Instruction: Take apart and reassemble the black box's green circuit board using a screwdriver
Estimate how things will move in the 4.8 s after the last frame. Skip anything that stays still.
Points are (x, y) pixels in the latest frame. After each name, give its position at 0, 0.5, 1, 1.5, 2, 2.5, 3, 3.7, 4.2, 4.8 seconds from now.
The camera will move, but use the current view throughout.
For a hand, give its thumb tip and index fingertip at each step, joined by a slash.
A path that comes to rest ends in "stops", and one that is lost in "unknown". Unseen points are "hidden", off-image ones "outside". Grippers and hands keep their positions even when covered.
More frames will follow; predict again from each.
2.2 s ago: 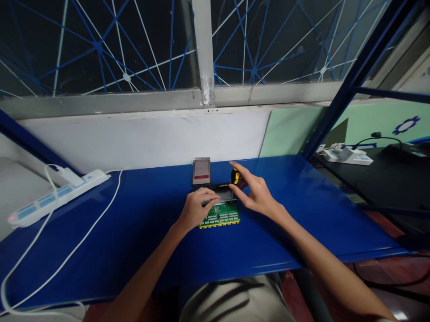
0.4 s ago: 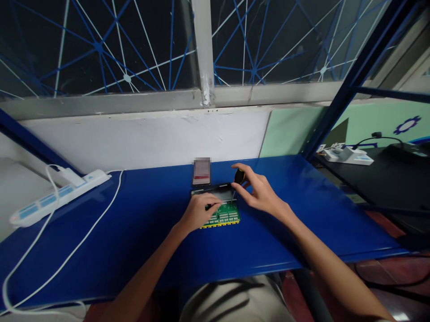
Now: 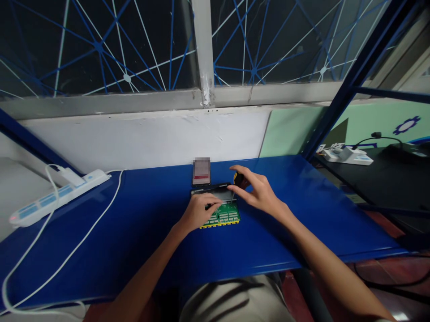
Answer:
left hand: (221, 204)/(225, 206) (221, 204)/(224, 206) (221, 204)/(225, 206) (221, 204)/(225, 206) (220, 204)/(225, 206) (220, 204)/(225, 206) (220, 204)/(225, 206) (221, 204)/(225, 205) (221, 201)/(224, 203) (220, 201)/(223, 188)
right hand: (233, 187)/(230, 169) (234, 187)/(232, 166) (233, 188)/(229, 166) (234, 189)/(229, 168) (234, 187)/(231, 167) (233, 190)/(231, 168) (235, 189)/(231, 166) (234, 190)/(231, 167) (236, 183)/(240, 159) (232, 186)/(239, 162)

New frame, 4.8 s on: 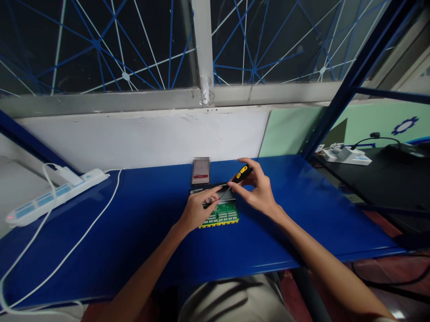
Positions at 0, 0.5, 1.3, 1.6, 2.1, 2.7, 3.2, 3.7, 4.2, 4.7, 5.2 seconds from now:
black and yellow screwdriver: (237, 178) (236, 179) (221, 180) (206, 181) (204, 184) (196, 184) (201, 183) stops
left hand: (219, 200)/(222, 188) (218, 200)/(224, 189) (209, 202)/(213, 200) (205, 203)/(207, 201) (205, 205)/(208, 204) (206, 204)/(207, 206) (205, 205)/(207, 204) stops
right hand: (231, 185)/(238, 161) (230, 187)/(236, 163) (215, 190)/(218, 162) (201, 191)/(198, 163) (199, 193)/(196, 168) (203, 193)/(187, 173) (194, 189)/(190, 178) (206, 187)/(191, 182) (201, 189)/(190, 180) (197, 187)/(194, 180) (199, 187)/(193, 184)

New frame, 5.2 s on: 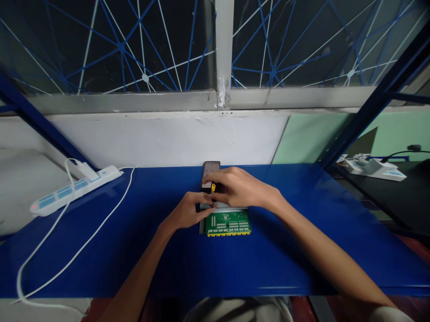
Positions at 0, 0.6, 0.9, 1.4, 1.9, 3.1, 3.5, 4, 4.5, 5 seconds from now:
black and yellow screwdriver: (214, 188) (213, 188) (215, 188) (214, 189) (212, 191) (209, 191) (207, 192) (265, 185) (270, 197) (278, 218)
right hand: (213, 194)/(206, 189) (218, 194)/(205, 188) (211, 194)/(208, 185) (212, 195)/(205, 187) (212, 196)/(204, 190) (210, 197)/(202, 190) (206, 199)/(201, 185) (259, 181)/(259, 166) (262, 192)/(261, 180) (244, 212)/(245, 204)

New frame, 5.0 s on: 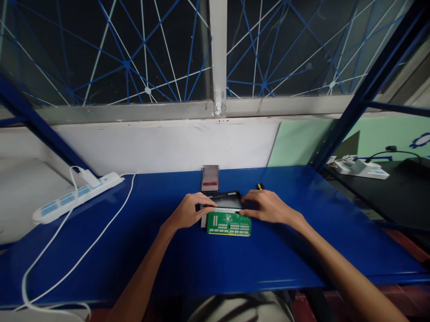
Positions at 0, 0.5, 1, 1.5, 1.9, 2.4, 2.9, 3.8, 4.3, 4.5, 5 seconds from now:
green circuit board on black base plate: (228, 223) (223, 204) (223, 204) (223, 204) (224, 204) (223, 204) (223, 202) (225, 210) stops
left hand: (215, 208)/(218, 209) (209, 200)/(210, 194) (210, 199)/(212, 197) (208, 199)/(212, 196) (209, 200)/(213, 197) (210, 202)/(213, 198) (210, 209)/(215, 201) (209, 227)/(219, 210) (210, 225)/(218, 209) (207, 224)/(213, 202) (203, 227)/(206, 205)
right hand: (242, 212)/(244, 204) (238, 198)/(240, 194) (238, 198)/(240, 195) (238, 198)/(240, 194) (239, 197)/(239, 194) (238, 199)/(238, 194) (240, 205)/(242, 200) (242, 226)/(232, 193) (241, 224)/(235, 200) (241, 226)/(236, 201) (244, 226)/(238, 202)

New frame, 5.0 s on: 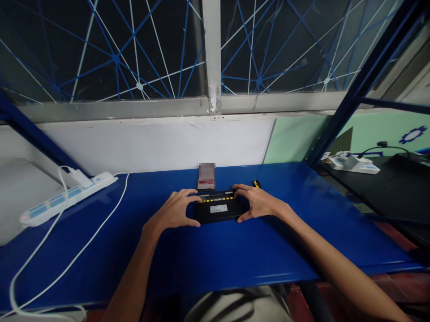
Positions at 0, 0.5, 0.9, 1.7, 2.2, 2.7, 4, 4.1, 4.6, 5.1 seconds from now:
black and yellow screwdriver: (259, 187) (259, 187) (259, 187) (259, 187) (259, 187) (259, 187) (256, 174) (254, 173) (251, 174) (246, 176)
black box cover: (218, 195) (217, 197) (217, 197) (217, 197) (217, 197) (218, 199) (227, 203) (227, 204) stops
left hand: (199, 225)/(202, 203) (200, 224)/(202, 204) (199, 222)/(201, 204) (199, 220)/(199, 203) (198, 218)/(200, 201) (198, 220)/(205, 200) (236, 222)/(235, 198) (234, 223)/(234, 200) (238, 221)/(235, 199) (231, 201)/(230, 201)
right hand: (240, 223)/(234, 199) (239, 219)/(233, 199) (238, 218)/(234, 199) (238, 217)/(233, 198) (237, 215)/(233, 196) (238, 216)/(231, 196) (256, 168)/(258, 161) (255, 169)/(258, 161) (253, 171)/(256, 163) (252, 170)/(255, 166)

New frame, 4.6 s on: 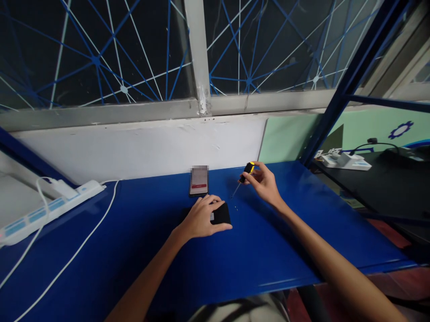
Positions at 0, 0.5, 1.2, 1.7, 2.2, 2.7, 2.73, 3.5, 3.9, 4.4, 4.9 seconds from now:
black and yellow screwdriver: (244, 177) (236, 180) (238, 179) (244, 175) (248, 171) (245, 171) (245, 171) (245, 172) (246, 181) (245, 194) (246, 195)
green circuit board on black base plate: (211, 216) (211, 217) (212, 217) (211, 217) (206, 207) (206, 206) (206, 206) (205, 206) (206, 210) (207, 216) (207, 214)
black box cover: (218, 210) (219, 213) (219, 212) (218, 210) (213, 199) (213, 198) (213, 198) (212, 199) (211, 204) (212, 211) (213, 209)
left hand: (231, 227)/(228, 204) (224, 206)/(223, 207) (222, 203)/(224, 203) (231, 235)/(228, 199) (223, 214)/(219, 185) (222, 212)/(218, 184) (223, 213)/(218, 184) (223, 214)/(219, 185) (223, 220)/(222, 189) (222, 228)/(226, 194) (222, 227)/(227, 196)
right hand: (244, 175)/(248, 166) (242, 175)/(247, 169) (242, 176)/(248, 170) (249, 171)/(255, 165) (256, 165)/(258, 162) (253, 168)/(256, 164) (253, 168)/(257, 164) (253, 170)/(257, 166) (246, 175)/(252, 179) (248, 192)/(251, 191) (249, 199)/(249, 195)

